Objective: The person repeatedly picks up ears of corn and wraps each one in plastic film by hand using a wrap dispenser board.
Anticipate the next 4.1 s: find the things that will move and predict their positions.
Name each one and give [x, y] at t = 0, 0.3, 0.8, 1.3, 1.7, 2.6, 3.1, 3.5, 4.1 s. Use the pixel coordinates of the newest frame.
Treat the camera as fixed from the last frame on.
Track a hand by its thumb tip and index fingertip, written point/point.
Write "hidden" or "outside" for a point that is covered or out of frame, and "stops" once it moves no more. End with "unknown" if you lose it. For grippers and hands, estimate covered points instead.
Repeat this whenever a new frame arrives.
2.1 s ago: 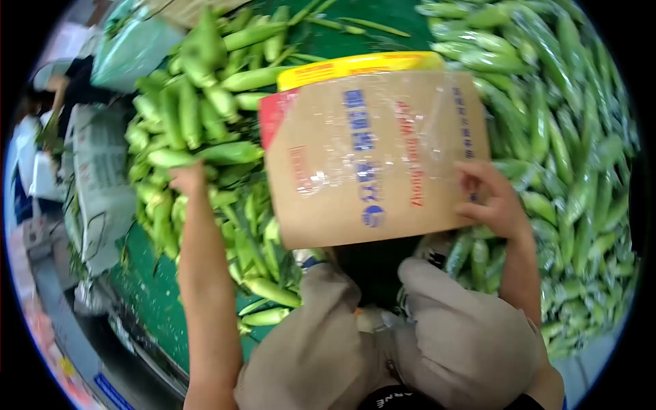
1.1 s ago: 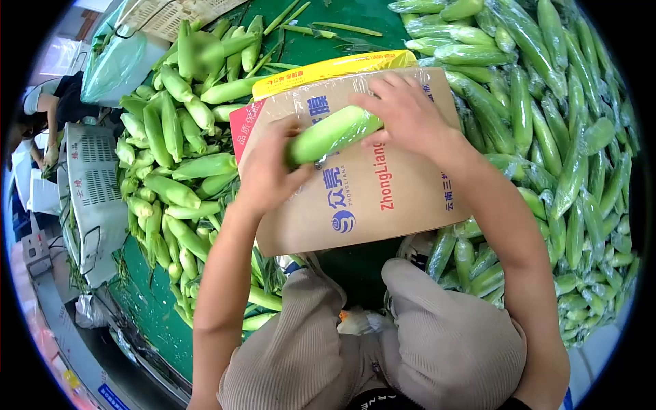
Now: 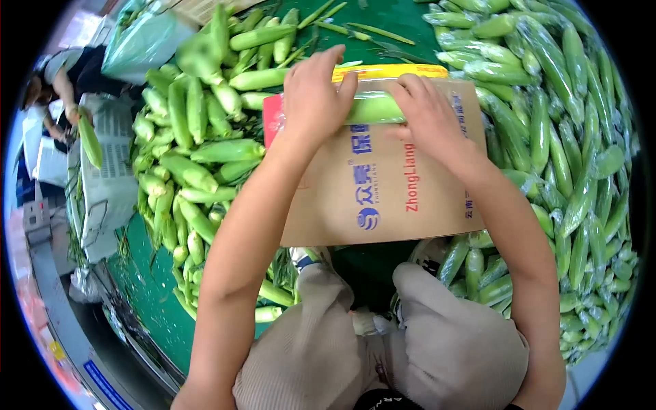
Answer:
ear of corn in green husk: [367, 109] [376, 151] [399, 304] [326, 243] [556, 190] hidden hidden hidden hidden
ear of corn in green husk: [228, 152] [228, 152] [228, 152] [228, 152] [228, 152] [220, 163] [416, 164] [389, 142] [378, 187]
clear plastic film: [369, 90] [351, 115] [367, 127] [374, 141] [374, 141] [374, 141] [391, 127] [379, 117] [374, 131]
left hand: [354, 79]/[342, 48] [367, 165]/[379, 126] [363, 323]/[379, 301] [228, 218]/[250, 202] [289, 173]/[289, 165] [207, 152]/[217, 148] [389, 187]/[401, 140] [373, 160]/[372, 116] [314, 193]/[318, 183]
right hand: [388, 132]/[390, 88] [395, 144]/[401, 132] [366, 184]/[348, 143] [373, 277]/[362, 236] [581, 233]/[573, 148] [458, 209]/[450, 174] [469, 187]/[469, 182] [402, 163]/[399, 121] [415, 210]/[403, 171]

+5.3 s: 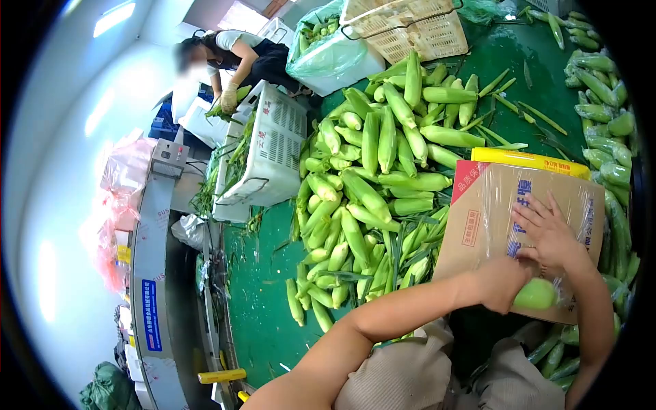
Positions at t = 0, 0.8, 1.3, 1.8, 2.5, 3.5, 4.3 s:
ear of corn in green husk: [531, 293] [537, 320] hidden hidden hidden hidden hidden
ear of corn in green husk: [366, 195] [366, 195] [366, 195] [370, 199] [554, 234] [533, 222] [532, 297]
clear plastic film: [533, 205] [525, 222] [525, 222] [525, 222] [545, 205] [542, 192] [543, 207]
left hand: [502, 302]/[521, 278] [527, 385]/[529, 382] [400, 198]/[396, 200] [374, 195]/[379, 196] [522, 244]/[551, 216] [527, 184]/[512, 165] [497, 310]/[513, 284]
right hand: [519, 257]/[516, 214] [546, 258]/[537, 253] unknown

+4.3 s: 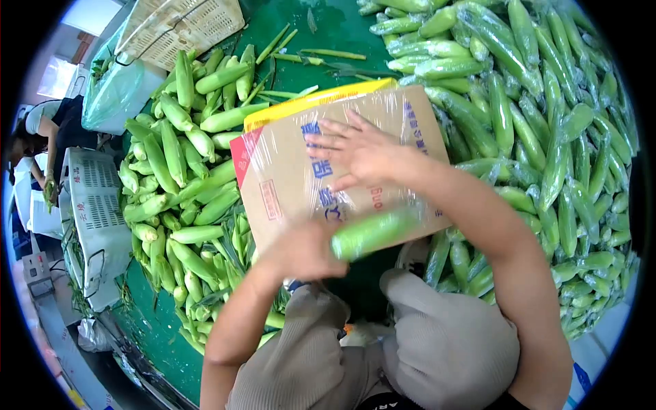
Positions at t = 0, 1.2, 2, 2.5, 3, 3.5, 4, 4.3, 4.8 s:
ear of corn in green husk: [371, 234] [311, 203] hidden hidden hidden hidden hidden hidden hidden
ear of corn in green husk: [210, 180] [210, 180] [226, 179] [354, 160] [356, 157] [332, 140] [327, 162] [319, 120] [378, 217]
clear plastic film: [343, 138] [324, 151] [324, 151] [324, 151] [339, 134] [327, 136] [324, 129] [327, 102] [350, 137]
left hand: [340, 265]/[344, 230] [299, 162]/[283, 134] [231, 205]/[212, 198] [335, 195]/[334, 146] [330, 184]/[343, 137] [283, 197]/[276, 181] [322, 175]/[302, 142] [310, 141]/[314, 107] [349, 251]/[355, 210]
right hand: [331, 188]/[308, 149] [354, 276]/[347, 240] [404, 197]/[398, 161] [414, 188]/[409, 157] [392, 150]/[394, 131] [370, 161]/[366, 120] [351, 180]/[349, 136] [341, 142]/[337, 104] [333, 194]/[312, 154]

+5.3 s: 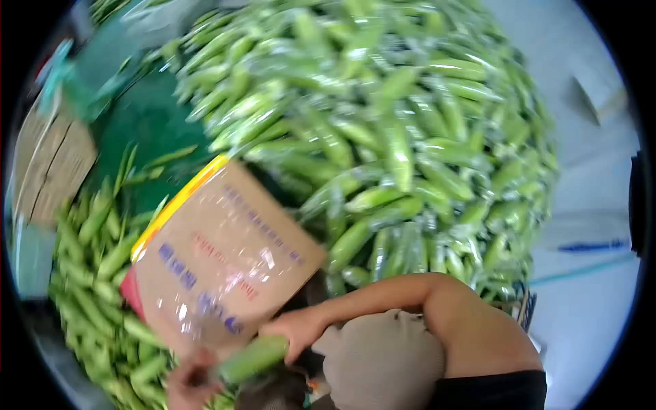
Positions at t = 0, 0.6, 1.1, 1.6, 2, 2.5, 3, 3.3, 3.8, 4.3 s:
ear of corn in green husk: [251, 360] [289, 386] [379, 205] hidden hidden hidden hidden hidden hidden hidden
ear of corn in green husk: [143, 334] [143, 334] [151, 332] [156, 278] [209, 258] [200, 260] [180, 258] [172, 261] [259, 308] [300, 364]
clear plastic film: [215, 261] [215, 261] [215, 261] [215, 261] [195, 237] [189, 245] [181, 228] [173, 228] [193, 255] [205, 269]
left hand: [223, 386]/[214, 357] [263, 393]/[246, 377] [132, 327]/[128, 343] [167, 311]/[140, 288] [202, 283]/[190, 248] [165, 318]/[163, 315] [156, 245]/[141, 241] [185, 274]/[170, 244] [246, 343]/[236, 321] [286, 390]/[281, 358]
right hand: [291, 367]/[264, 343] [241, 354]/[232, 362] [389, 171]/[327, 155] [277, 257]/[257, 246] [227, 255]/[221, 235] [228, 264]/[201, 240] [198, 268]/[175, 244] [190, 270]/[178, 242] [200, 290]/[174, 277] [325, 366]/[312, 355]

